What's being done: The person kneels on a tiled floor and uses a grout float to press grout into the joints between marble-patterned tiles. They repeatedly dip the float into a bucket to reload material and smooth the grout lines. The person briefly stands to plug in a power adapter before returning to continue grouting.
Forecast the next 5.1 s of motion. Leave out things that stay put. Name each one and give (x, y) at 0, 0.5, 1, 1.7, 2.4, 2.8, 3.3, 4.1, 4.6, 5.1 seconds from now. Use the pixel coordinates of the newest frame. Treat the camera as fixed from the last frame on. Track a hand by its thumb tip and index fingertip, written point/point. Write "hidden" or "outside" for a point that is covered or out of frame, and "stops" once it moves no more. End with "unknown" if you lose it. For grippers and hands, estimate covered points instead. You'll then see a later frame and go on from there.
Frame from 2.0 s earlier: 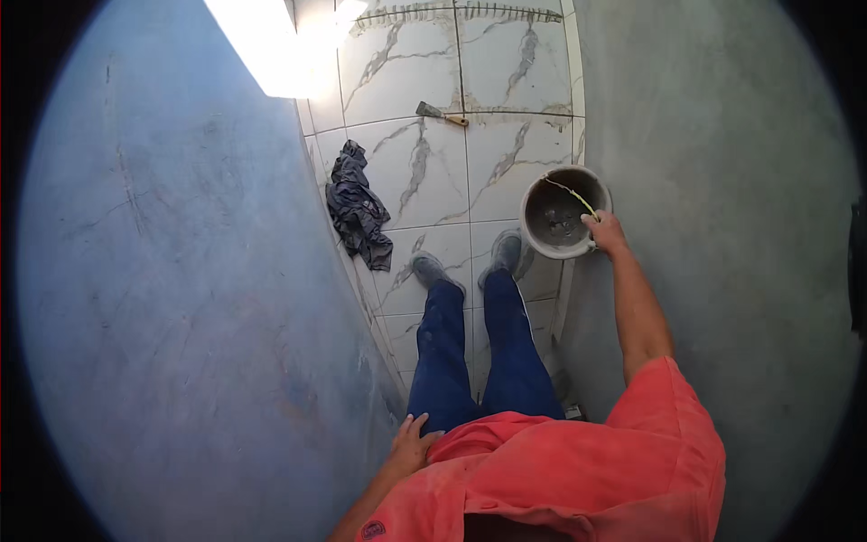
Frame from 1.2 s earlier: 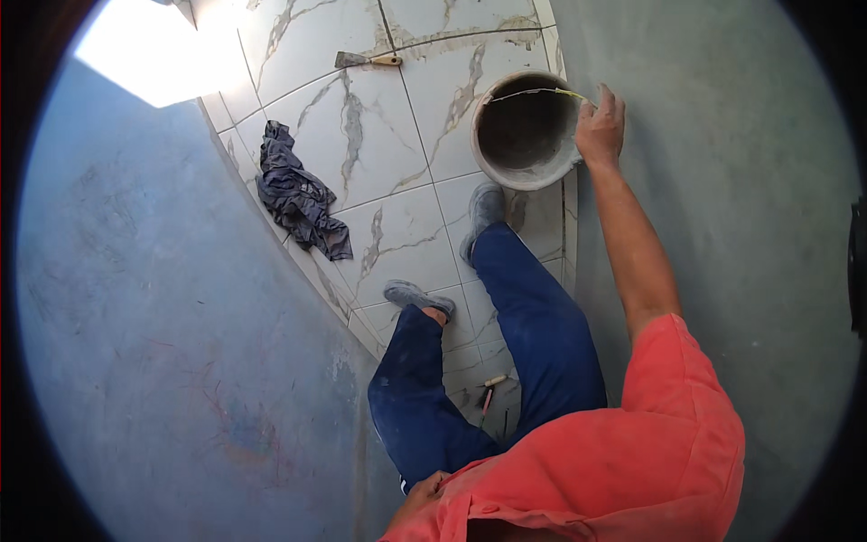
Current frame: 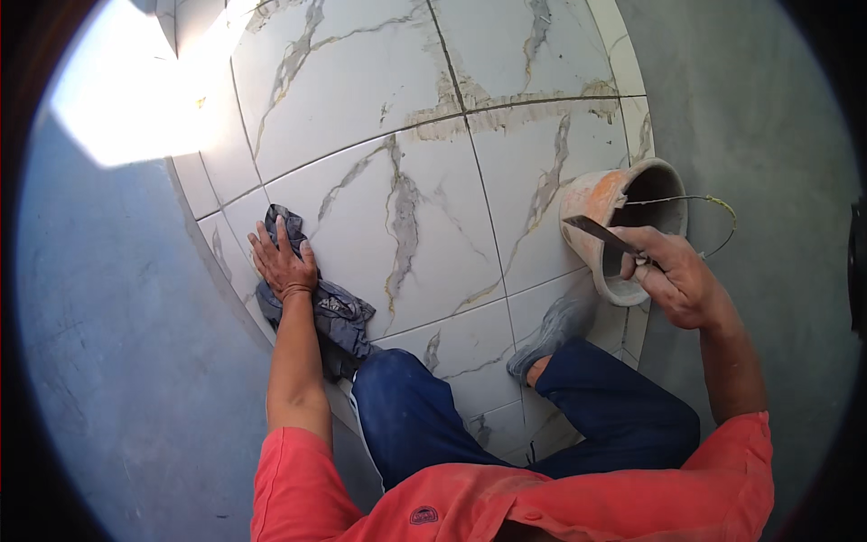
putty knife with wooden handle: (612, 240) (631, 246) (625, 239) (629, 258) (562, 238) (418, 149) (411, 144) (429, 141) (413, 135) (398, 150)
right hand: (650, 271)/(614, 230) (646, 267)/(635, 258) (643, 259)/(636, 249) (638, 269)/(634, 266) (592, 261)/(560, 234) (418, 191)/(417, 155) (411, 177)/(413, 145) (431, 176)/(434, 145) (418, 165)/(421, 135) (401, 187)/(403, 157)

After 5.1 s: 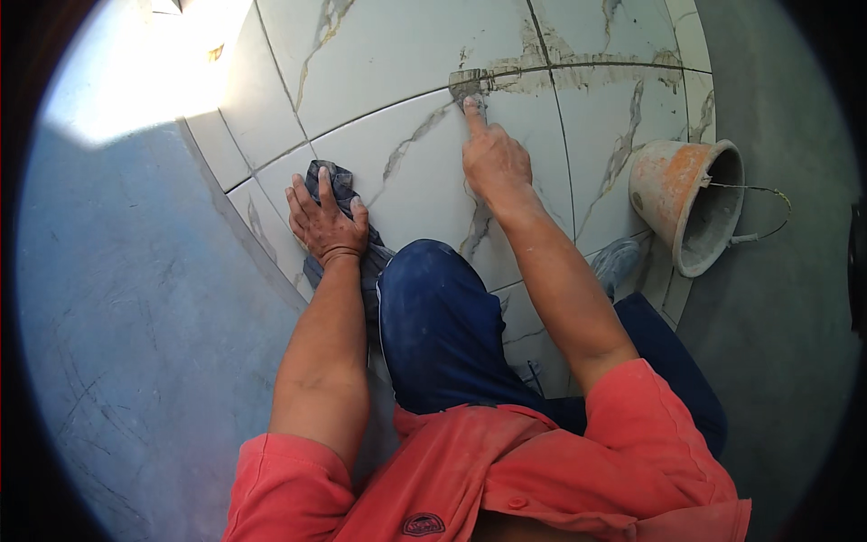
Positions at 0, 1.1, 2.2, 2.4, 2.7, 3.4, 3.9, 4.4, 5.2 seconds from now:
putty knife with wooden handle: (467, 99) (485, 112) (527, 84) (545, 78) (556, 74) (561, 67) (565, 54) (547, 31) (544, 29)
right hand: (477, 140)/(473, 107) (495, 147)/(491, 113) (538, 119)/(532, 88) (555, 109)/(551, 80) (565, 103)/(559, 77) (585, 83)/(563, 62) (593, 68)/(567, 54) (578, 52)/(570, 36) (567, 60)/(560, 49)

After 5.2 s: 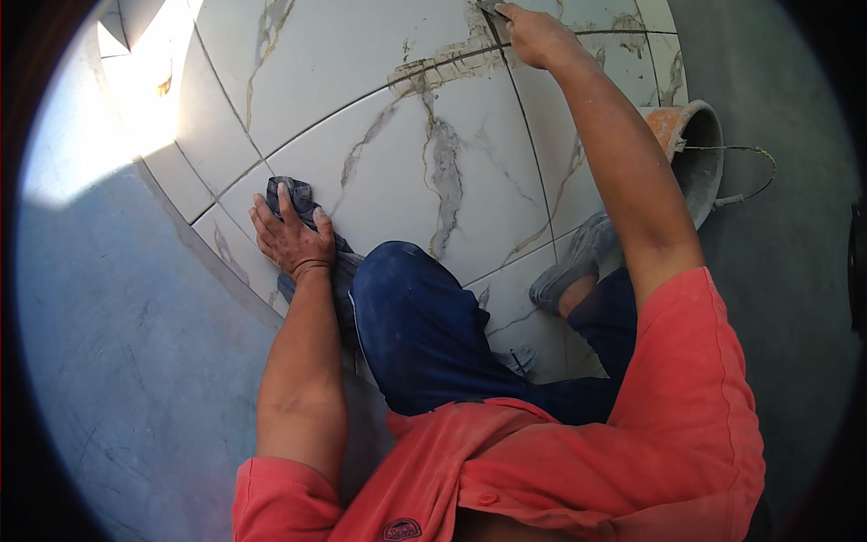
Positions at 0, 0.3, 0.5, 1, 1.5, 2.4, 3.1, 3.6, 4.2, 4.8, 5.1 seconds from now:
putty knife with wooden handle: (494, 9) (529, 63) (451, 68) (465, 88) (482, 59) (453, 88) (426, 88) (412, 95) (689, 185) (662, 186) (709, 217)
right hand: (522, 37)/(514, 27) (544, 82)/(532, 62) (483, 82)/(464, 63) (492, 114)/(473, 83) (512, 92)/(492, 64) (477, 110)/(462, 83) (450, 116)/(438, 94) (428, 128)/(420, 109) (696, 197)/(691, 179) (673, 198)/(663, 182) (718, 219)/(703, 205)

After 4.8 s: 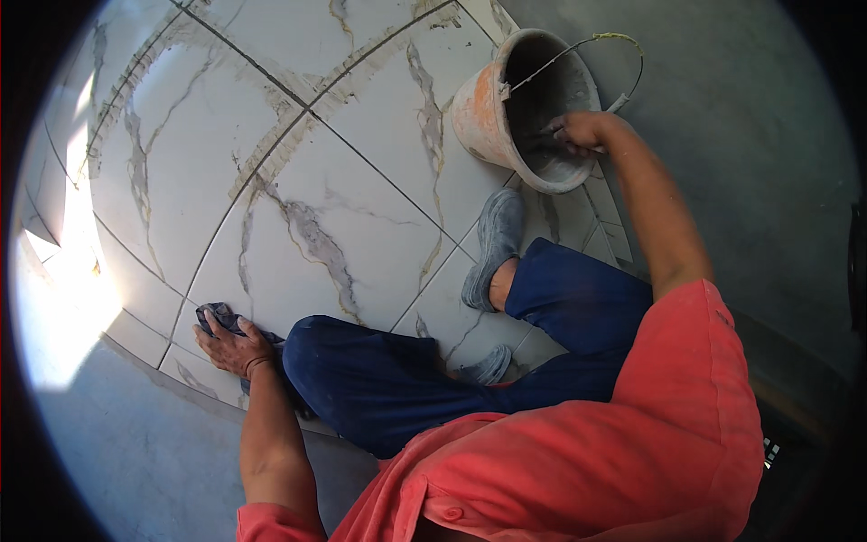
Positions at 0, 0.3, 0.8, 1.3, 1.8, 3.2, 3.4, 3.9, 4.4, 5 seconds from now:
putty knife with wooden handle: (550, 133) (605, 137) (282, 203) (251, 204) (246, 208) (231, 220) (247, 238) (240, 217) (257, 225) (266, 189)
left hand: (240, 318)/(205, 310) (245, 315)/(210, 307) (253, 315)/(216, 304) stops
right hand: (565, 139)/(551, 129) (613, 135)/(594, 129) (312, 216)/(294, 192) (281, 228)/(260, 203) (274, 228)/(259, 209) (258, 242)/(240, 218) (269, 252)/(251, 229) (266, 233)/(247, 213) (284, 223)/(261, 221) (285, 178)/(266, 182)

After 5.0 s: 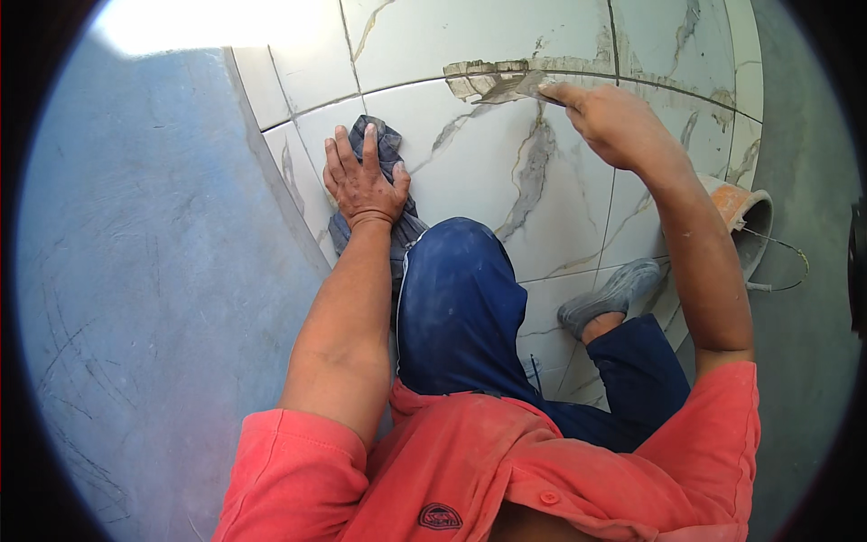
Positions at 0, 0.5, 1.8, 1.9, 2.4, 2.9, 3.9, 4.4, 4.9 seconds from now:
putty knife with wooden handle: (545, 93) (452, 87) (465, 89) (462, 103) (481, 85) (492, 101) (525, 89) (543, 95) (459, 76)
right hand: (575, 108)/(545, 87) (462, 132)/(455, 94) (468, 139)/(469, 96) (474, 144)/(473, 104) (489, 131)/(485, 94) (508, 136)/(501, 99) (541, 126)/(534, 94) (557, 128)/(552, 96) (481, 116)/(473, 84)

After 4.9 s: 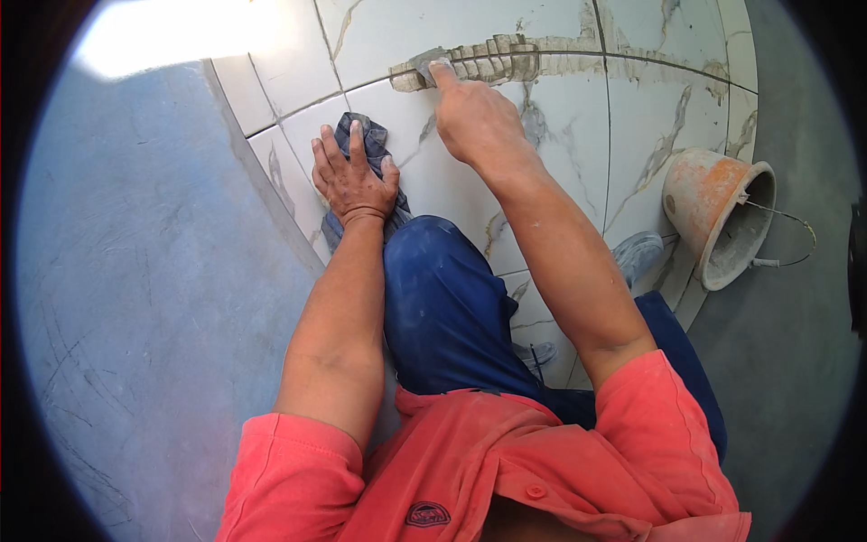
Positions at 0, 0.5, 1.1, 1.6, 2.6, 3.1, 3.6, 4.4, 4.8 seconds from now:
putty knife with wooden handle: (433, 66) (446, 60) (468, 88) (491, 76) (536, 70) (521, 95) (508, 69) (440, 77) (436, 99)
right hand: (460, 104)/(449, 73) (465, 102)/(456, 68) (488, 122)/(478, 90) (510, 115)/(500, 85) (546, 106)/(541, 77) (532, 119)/(529, 92) (522, 110)/(516, 81) (454, 123)/(450, 93) (453, 132)/(448, 103)

